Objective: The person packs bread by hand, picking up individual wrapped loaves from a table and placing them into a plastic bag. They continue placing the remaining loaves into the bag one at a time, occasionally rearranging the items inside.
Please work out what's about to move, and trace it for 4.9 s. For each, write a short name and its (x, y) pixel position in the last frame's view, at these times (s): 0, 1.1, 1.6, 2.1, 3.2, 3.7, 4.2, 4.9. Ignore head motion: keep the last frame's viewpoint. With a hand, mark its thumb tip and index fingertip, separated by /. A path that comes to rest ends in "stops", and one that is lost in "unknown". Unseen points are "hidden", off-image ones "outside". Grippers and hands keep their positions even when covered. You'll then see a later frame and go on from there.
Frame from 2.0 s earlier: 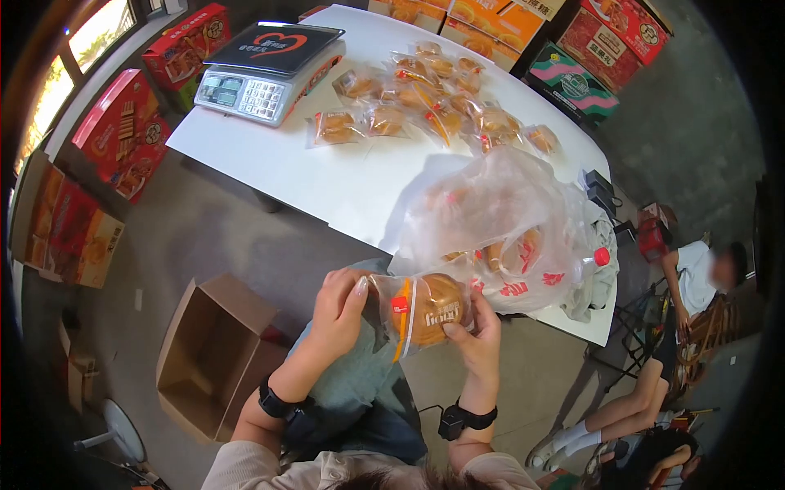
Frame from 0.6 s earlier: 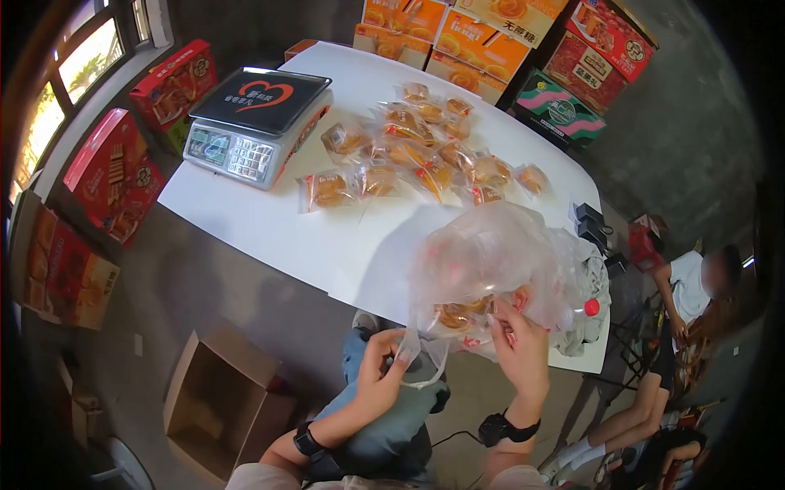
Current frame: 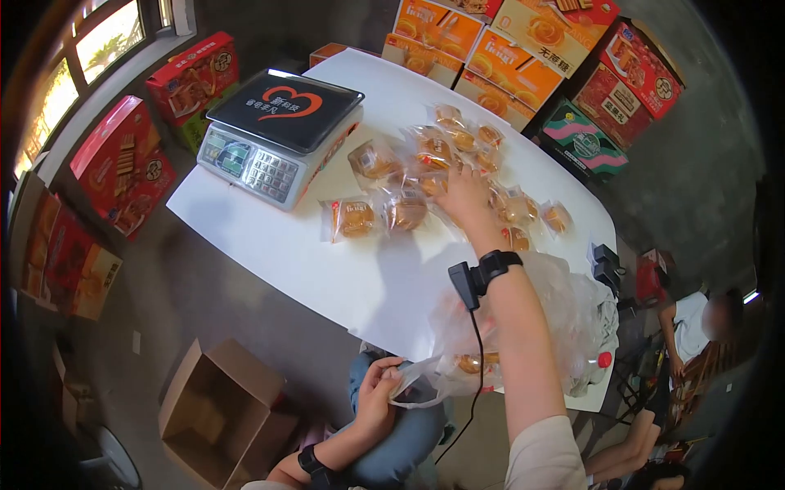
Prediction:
translucent plastic bag: (503, 325) (509, 352) (512, 368) (511, 375) (516, 354) (505, 320) (497, 322) (493, 317)
wrapped bread loaf: (432, 184) (464, 376) (485, 397) (497, 354) hidden hidden hidden hidden
wrapped bread loaf: (515, 240) (515, 240) (515, 240) (515, 240) (515, 240) (515, 241) (471, 253) (345, 287)
left hand: (397, 374)/(400, 360) (392, 384)/(397, 370) (393, 402)/(396, 385) (414, 417)/(416, 397) (481, 459)/(491, 452) (447, 398)/(456, 393) (447, 388)/(462, 382) (431, 377)/(439, 372)
right hand: (436, 191)/(455, 169) (484, 380)/(487, 356) (476, 419)/(506, 389) (487, 361)/(500, 342) (578, 300)/(577, 279) (532, 234)/(542, 230) (490, 257)/(488, 244) (529, 198)/(539, 187)

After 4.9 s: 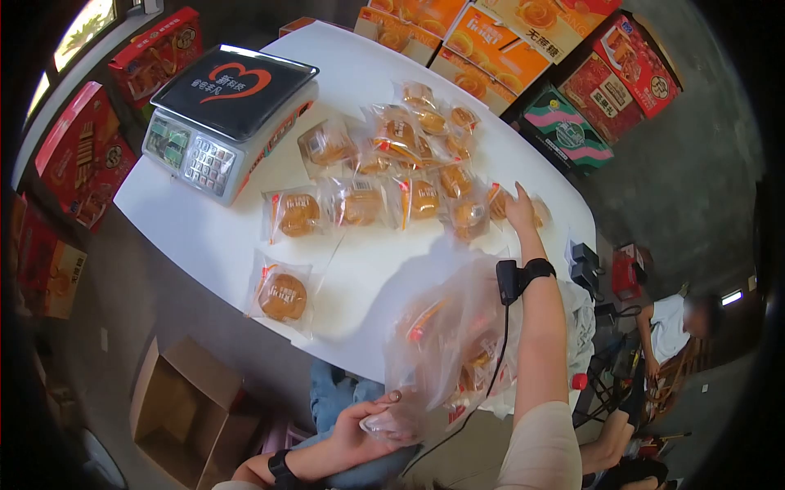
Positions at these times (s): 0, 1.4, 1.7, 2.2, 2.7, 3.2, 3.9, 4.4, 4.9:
translucent plastic bag: (451, 343) (455, 325) (449, 326) (448, 351) (461, 381) (469, 404) (473, 423) (468, 415) (465, 395)
wrapped bread loaf: (537, 213) (535, 209) (520, 205) (498, 221) (419, 330) (478, 403) (454, 384) (451, 359) (459, 364)
wrapped bread loaf: (499, 202) (452, 224) stops
left hand: (377, 408)/(387, 402) (368, 378)/(364, 384) (355, 376)/(356, 383) (355, 387)/(362, 381) (353, 408)/(360, 401) (344, 438)/(356, 428) (371, 476)/(378, 467) (387, 469)/(388, 463) (361, 428)/(369, 425)
right hand: (505, 192)/(516, 179) (529, 204)/(542, 195) (510, 210)/(527, 194) (493, 237)/(499, 203) (483, 358)/(446, 327) (518, 443)/(511, 408) (459, 410)/(461, 387) (439, 389)/(461, 357) (438, 393)/(446, 365)

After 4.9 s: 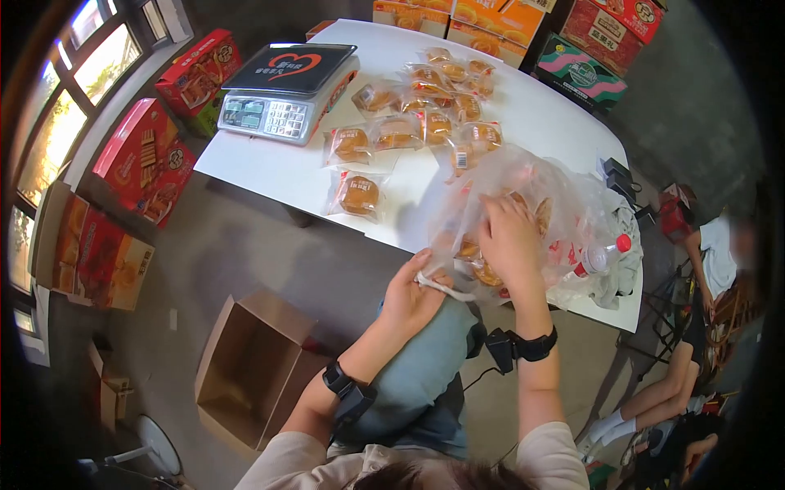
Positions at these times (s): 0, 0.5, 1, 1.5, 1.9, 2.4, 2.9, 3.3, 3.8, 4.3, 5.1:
translucent plastic bag: (509, 220) (508, 218) (511, 218) (520, 221) (526, 214) (521, 208) (524, 211) (525, 218) (523, 226) (520, 216) (531, 218)
wrapped bread loaf: (358, 194) (354, 193) (371, 181) (464, 239) (473, 253) (489, 251) (519, 255) (566, 265) (571, 283) (551, 286) (547, 286)
left hand: (425, 257)/(432, 255) (398, 255)/(408, 248) (402, 259)/(411, 249) (401, 260)/(411, 253) (400, 256)/(421, 245) (410, 256)/(430, 246) (404, 253)/(412, 247) (422, 245)/(416, 234) (480, 227)/(488, 194) (466, 172)/(482, 152) (486, 142)/(484, 116)
right hand: (487, 226)/(488, 198) (359, 219)/(352, 169) (388, 168)/(363, 159) (479, 281)/(480, 200) (469, 291)/(527, 230) (481, 285)/(540, 230) (504, 288)/(570, 244) (540, 290)/(623, 269) (542, 301)/(614, 291) (528, 304)/(594, 286) (520, 311)/(588, 285)

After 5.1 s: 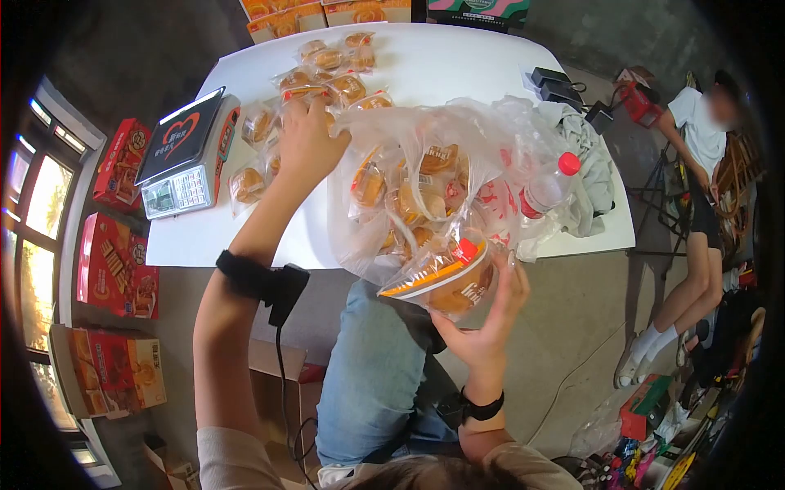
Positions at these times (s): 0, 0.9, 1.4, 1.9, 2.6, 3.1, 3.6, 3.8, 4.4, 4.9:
translucent plastic bag: (423, 190) (423, 203) (412, 202) (408, 202) (402, 202) (402, 196) (400, 200) (378, 208) (408, 212) (411, 207)
wrapped bread loaf: (451, 276) (522, 283) (440, 274) (380, 255) stops
wrapped bread loaf: (248, 185) (248, 185) (248, 185) (248, 185) (248, 185) (247, 185) (234, 212) (288, 263) (452, 259) (402, 169)
left hand: (339, 129)/(326, 103) (384, 254)/(384, 217) (343, 290)/(344, 272) (328, 301)/(324, 291) (279, 298)/(273, 275) (250, 216)/(230, 224) (222, 250)/(214, 258) (254, 301)/(239, 303) (348, 316)/(335, 312) (353, 313)/(347, 319)
right hand: (437, 309)/(507, 258) (519, 337)/(535, 268) (457, 311)/(461, 239) (384, 284)/(386, 227) (419, 270)/(414, 238) (444, 270)/(435, 247) (440, 285)/(434, 260) (367, 324)/(387, 249) (447, 304)/(505, 259) (418, 226)/(388, 194)

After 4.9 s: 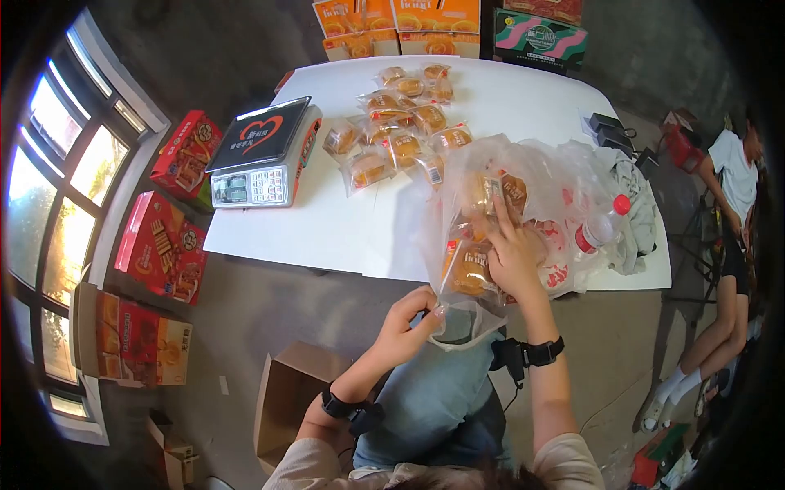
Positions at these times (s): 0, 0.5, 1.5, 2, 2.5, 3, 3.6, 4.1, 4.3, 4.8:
translucent plastic bag: (503, 227) (497, 230) (497, 226) (494, 225) (502, 224) (502, 224) (490, 230) (484, 226) stops
wrapped bread loaf: (435, 170) (435, 170) (433, 165) (431, 162) (458, 303) (449, 300) (482, 301) (518, 245) (528, 242) (525, 262)
left hand: (442, 314)/(435, 319) (398, 278)/(404, 291) (434, 176)/(427, 183) (431, 165)/(417, 168) (426, 336)/(424, 270) (385, 300)/(385, 276) (429, 314)/(417, 302) (419, 299)/(418, 295) (426, 295)/(424, 295) (437, 279)/(433, 282)
right hand: (497, 247)/(477, 216) (526, 274)/(524, 250) (528, 283)/(527, 269) (546, 288)/(541, 277) (516, 283)/(493, 259) (481, 339)/(494, 293) (516, 321)/(525, 294) (539, 250)/(546, 236) (556, 238)/(561, 224) (529, 243)/(525, 224)

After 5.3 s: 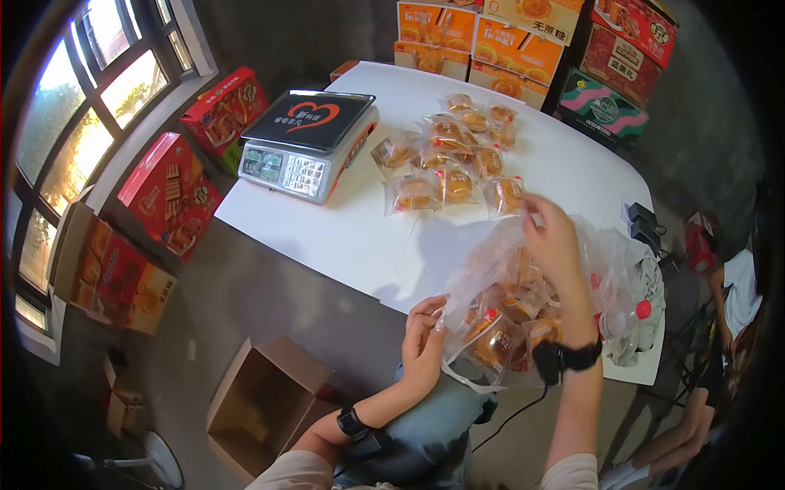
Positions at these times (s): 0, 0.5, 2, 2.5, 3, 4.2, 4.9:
translucent plastic bag: (513, 300) (502, 285) (539, 314) (516, 296) (537, 274) (539, 262) (539, 262)
wrapped bread loaf: (505, 196) (504, 192) (458, 352) (429, 282) (507, 286) (502, 340) (523, 363)
left hand: (443, 328)/(442, 330) (443, 318)/(443, 321) (435, 359)/(426, 318) (422, 290)/(449, 284) (476, 278)/(501, 278) (443, 299)/(459, 300) (488, 314)/(500, 318)
right hand: (528, 216)/(525, 198) (495, 212)/(518, 178) (503, 394)/(536, 357) (551, 365)/(529, 361) (589, 301)/(580, 290) (510, 352)/(532, 310) (540, 375)/(564, 334)

